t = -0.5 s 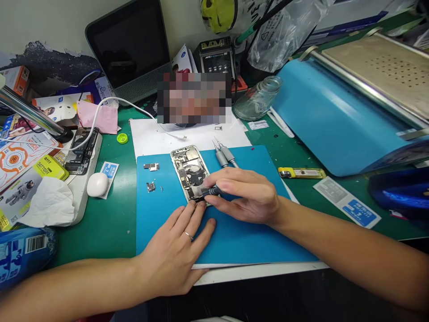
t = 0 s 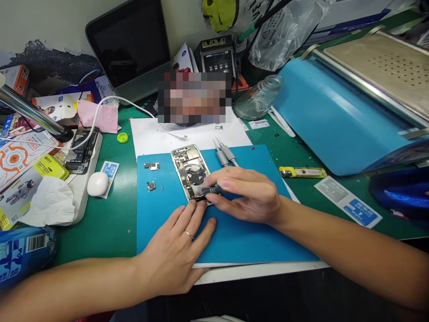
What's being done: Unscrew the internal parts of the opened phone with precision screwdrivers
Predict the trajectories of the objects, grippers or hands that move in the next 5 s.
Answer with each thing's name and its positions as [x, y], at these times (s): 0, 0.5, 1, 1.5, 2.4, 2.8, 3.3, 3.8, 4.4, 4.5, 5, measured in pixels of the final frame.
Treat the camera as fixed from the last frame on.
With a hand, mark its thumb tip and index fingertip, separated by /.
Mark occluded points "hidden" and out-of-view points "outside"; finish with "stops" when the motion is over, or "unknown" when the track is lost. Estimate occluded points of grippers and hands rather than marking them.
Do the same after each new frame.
right hand: [208, 195]/[215, 188] [208, 195]/[214, 191] [210, 194]/[214, 192] [210, 195]/[214, 192] [210, 194]/[216, 192] [210, 194]/[214, 193] [210, 194]/[216, 192] [209, 195]/[214, 190] [209, 195]/[210, 186] [210, 194]/[211, 186] [211, 192]/[209, 179]

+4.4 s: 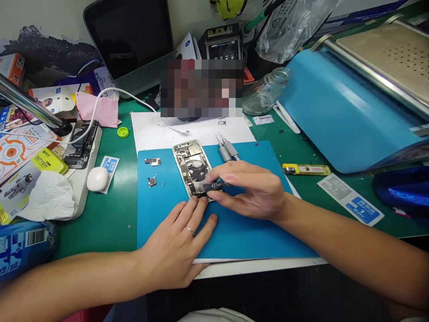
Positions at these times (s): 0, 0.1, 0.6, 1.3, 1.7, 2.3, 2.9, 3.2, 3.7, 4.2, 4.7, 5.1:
gray precision screwdriver: [213, 185] [213, 183] [214, 182] [221, 164] [226, 175] [221, 180] [223, 174] [224, 172] [209, 187] [204, 189] [196, 196] [196, 192]
left hand: [211, 264]/[215, 217] [211, 264]/[216, 217] [212, 264]/[215, 217] [222, 279]/[218, 219] [203, 216]/[195, 200] [196, 204]/[190, 206] [184, 200]/[173, 202] [190, 205]/[173, 202] [205, 233]/[199, 204] [204, 232]/[193, 202] stops
right hand: [211, 190]/[214, 182] [212, 190]/[214, 181] [213, 187]/[213, 174] [217, 170]/[233, 147] [217, 186]/[236, 161] [214, 190]/[234, 166] [215, 184]/[234, 163] [215, 182]/[234, 162] [205, 195]/[203, 187] [200, 197]/[208, 188] [194, 198]/[199, 196] [195, 195]/[199, 190]

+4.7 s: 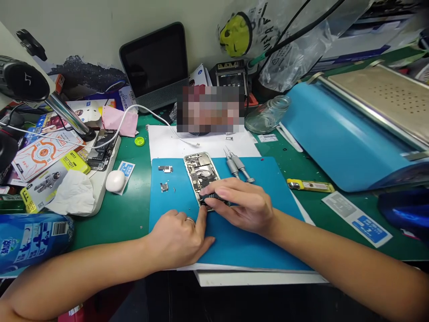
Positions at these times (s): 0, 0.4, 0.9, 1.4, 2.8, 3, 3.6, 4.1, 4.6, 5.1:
gray precision screwdriver: [210, 198] [210, 194] [212, 196] [213, 193] [214, 191] [212, 192] [211, 193] [211, 192] [219, 184] [226, 182]
left hand: [212, 238]/[201, 208] [213, 238]/[202, 208] [212, 237]/[200, 209] [213, 236]/[201, 207] [214, 237]/[203, 206] [212, 237]/[202, 207] [213, 238]/[202, 209] [213, 237]/[202, 208] [215, 234]/[205, 209] [201, 205]/[196, 202]
right hand: [206, 201]/[215, 195] [207, 199]/[215, 190] [208, 197]/[215, 192] [209, 196]/[215, 188] [214, 195]/[221, 184] [209, 198]/[218, 186] [210, 199]/[213, 187] [207, 200]/[216, 185] [212, 192]/[221, 175] [216, 191]/[235, 170]

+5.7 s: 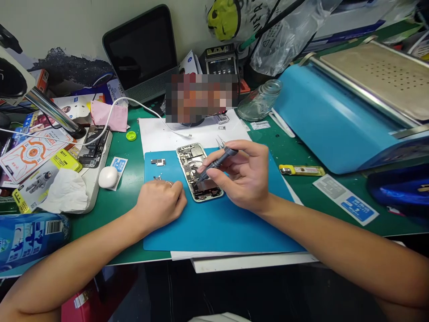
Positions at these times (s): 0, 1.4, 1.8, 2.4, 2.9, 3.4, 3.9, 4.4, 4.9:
gray precision screwdriver: [216, 164] [217, 163] [216, 163] [222, 158] [253, 142] [229, 148] [234, 152] [255, 164] [266, 166]
left hand: [181, 190]/[173, 197] [183, 190]/[173, 197] [183, 191]/[173, 197] [204, 238]/[188, 244] [205, 224]/[205, 203] [204, 223]/[204, 202] [204, 222]/[204, 200] [204, 223]/[205, 202] [208, 229]/[205, 202]
right hand: [207, 173]/[225, 150] [208, 172]/[224, 152] [208, 173]/[224, 151] [214, 169]/[231, 140] [243, 145]/[231, 144] [231, 164]/[216, 164] [245, 171]/[233, 168] [255, 170]/[248, 158] [265, 173]/[273, 162]

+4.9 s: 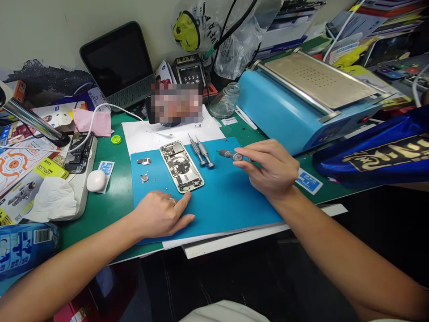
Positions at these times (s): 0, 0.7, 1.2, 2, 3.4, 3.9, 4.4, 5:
gray precision screwdriver: [232, 156] [238, 155] [218, 149] [208, 147] [248, 144] hidden hidden [190, 164]
right hand: [233, 162]/[236, 151] [239, 155]/[250, 140] [224, 158]/[215, 159] [217, 164]/[207, 159] [233, 155]/[258, 126] unknown

